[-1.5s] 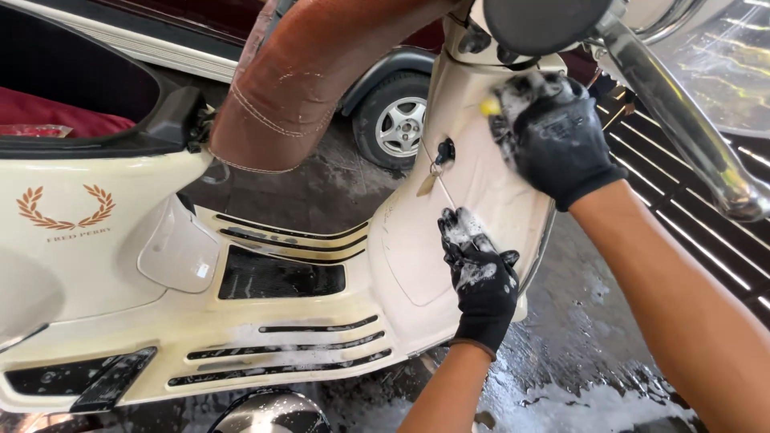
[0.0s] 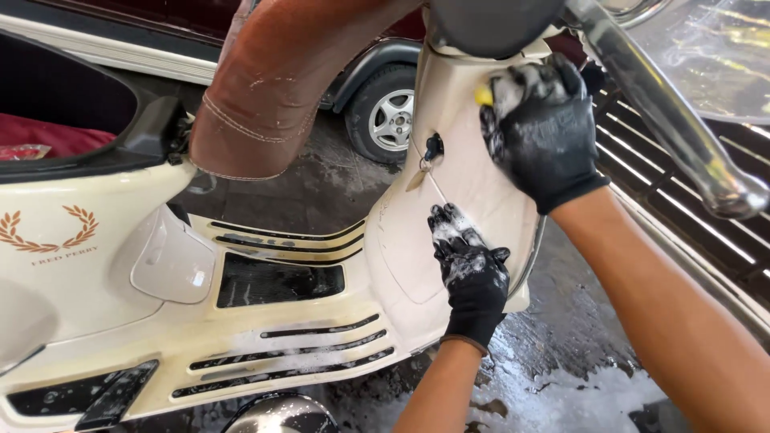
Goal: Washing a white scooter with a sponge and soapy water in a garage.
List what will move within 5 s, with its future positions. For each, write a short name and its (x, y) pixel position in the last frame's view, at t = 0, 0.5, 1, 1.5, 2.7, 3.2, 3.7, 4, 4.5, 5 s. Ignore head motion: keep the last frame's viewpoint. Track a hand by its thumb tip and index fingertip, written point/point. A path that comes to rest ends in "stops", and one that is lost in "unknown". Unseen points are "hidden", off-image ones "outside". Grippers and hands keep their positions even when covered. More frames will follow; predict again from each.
yellow sponge: (487, 95) (488, 98) (496, 111) (522, 254) hidden hidden outside (483, 366) (587, 128) (579, 109)
left hand: (501, 248)/(456, 221) (505, 248)/(464, 226) (510, 257)/(469, 225) (504, 260)/(494, 217) (541, 289)/(523, 270) (526, 290)/(522, 283) (533, 288)/(517, 279) (543, 279)/(509, 264) (583, 253)/(561, 205) (557, 251)/(555, 208)
right hand: (495, 115)/(507, 88) (496, 122)/(513, 97) (503, 151)/(514, 103) (533, 283)/(530, 254) unknown

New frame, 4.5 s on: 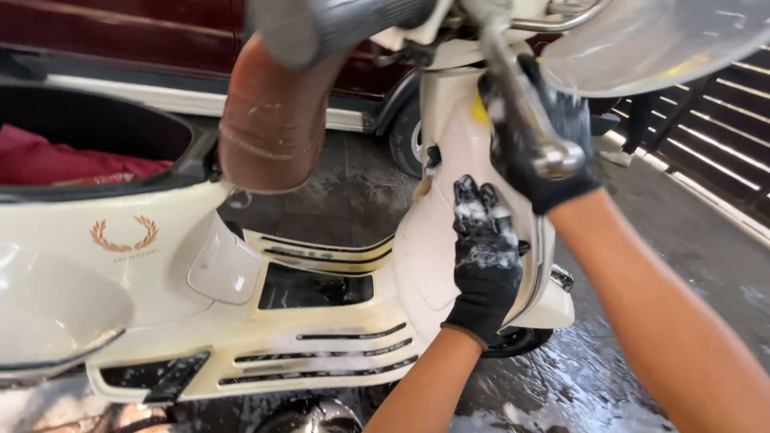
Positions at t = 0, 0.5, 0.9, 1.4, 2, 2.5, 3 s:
yellow sponge: (481, 111) (477, 94) (464, 103) (459, 235) (479, 251) (496, 258) (497, 258)
left hand: (521, 232)/(485, 186) (495, 231)/(486, 190) (489, 226)/(465, 197) (467, 305)/(451, 265) (444, 323)/(428, 293) (453, 346)/(452, 349) (446, 343)/(431, 300)
right hand: (503, 103)/(490, 70) (468, 130)/(472, 113) (448, 150)/(451, 138) (468, 268)/(447, 245) (478, 279)/(466, 267) (478, 281)/(471, 279) (477, 281)/(478, 275)

